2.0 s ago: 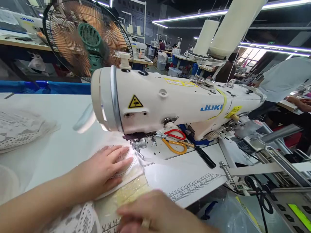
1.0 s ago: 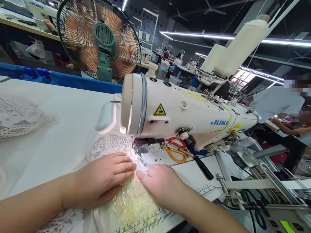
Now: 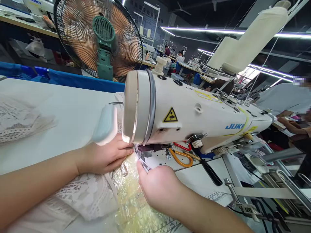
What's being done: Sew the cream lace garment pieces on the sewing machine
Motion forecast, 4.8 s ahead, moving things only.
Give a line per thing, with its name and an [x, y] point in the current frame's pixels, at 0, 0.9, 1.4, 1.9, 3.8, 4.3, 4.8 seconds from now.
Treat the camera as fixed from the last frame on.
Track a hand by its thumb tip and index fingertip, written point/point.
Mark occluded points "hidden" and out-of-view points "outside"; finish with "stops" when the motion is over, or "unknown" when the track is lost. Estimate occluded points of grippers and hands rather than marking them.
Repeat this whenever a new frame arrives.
cream lace garment piece: [90, 181] [94, 196] [111, 192] [113, 191] [118, 168] [122, 161] [125, 162]
left hand: [125, 155]/[134, 156] [119, 149]/[105, 161] [111, 172]/[127, 158] [111, 166]/[130, 151] unknown
right hand: [149, 194]/[137, 165] outside/[97, 219] [134, 201]/[133, 189] [135, 191]/[136, 178] [145, 195]/[138, 160] [148, 191]/[138, 164] [156, 195]/[147, 190]

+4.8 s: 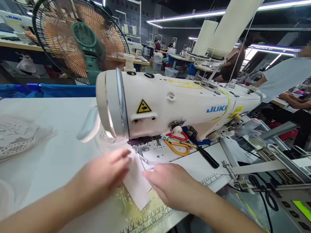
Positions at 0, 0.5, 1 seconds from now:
cream lace garment piece: [121, 159] [118, 150] [114, 140]
left hand: [122, 162]/[129, 160] [132, 204]/[141, 195] [127, 180]/[133, 181]
right hand: [154, 184]/[146, 181] [159, 189]/[148, 187] [154, 181]/[139, 170]

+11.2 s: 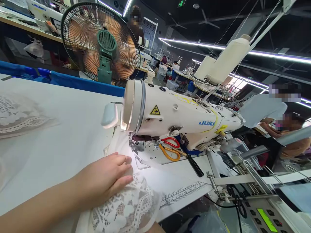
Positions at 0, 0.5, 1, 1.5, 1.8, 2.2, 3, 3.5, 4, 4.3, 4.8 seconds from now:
cream lace garment piece: [124, 204] [123, 186] [121, 183] [119, 180] [95, 190] [103, 185] [93, 192] [92, 186] [89, 182] [90, 172] [94, 172]
left hand: [131, 173]/[127, 181] [130, 170]/[132, 169] [131, 167]/[126, 165] [129, 167]/[125, 153] [112, 171]/[128, 163] [122, 189]/[132, 190] [122, 177]/[131, 180] [122, 165]/[130, 169] [123, 155]/[129, 159] [123, 147]/[129, 152] [114, 158]/[115, 164]

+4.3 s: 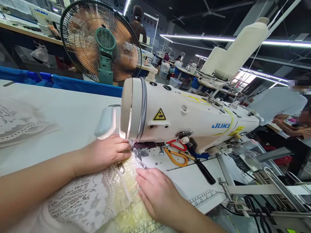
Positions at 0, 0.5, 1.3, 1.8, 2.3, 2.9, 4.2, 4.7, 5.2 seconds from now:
cream lace garment piece: [90, 184] [94, 183] [109, 191] [113, 189] [117, 178] [117, 175] [118, 165] [123, 164] [122, 155]
left hand: [126, 153]/[132, 158] [116, 165]/[117, 172] [116, 162]/[116, 166] [110, 158]/[124, 155] [115, 150]/[124, 149] [107, 182]/[114, 155] [112, 145]/[108, 140] [116, 140]/[113, 139] [123, 204]/[138, 198]
right hand: [139, 191]/[134, 182] [141, 191]/[136, 185] [126, 203]/[130, 210] [129, 191]/[131, 195] [132, 180]/[132, 182] [143, 190]/[139, 187] [153, 193]/[142, 174] [157, 199]/[145, 184] [154, 203]/[144, 198]

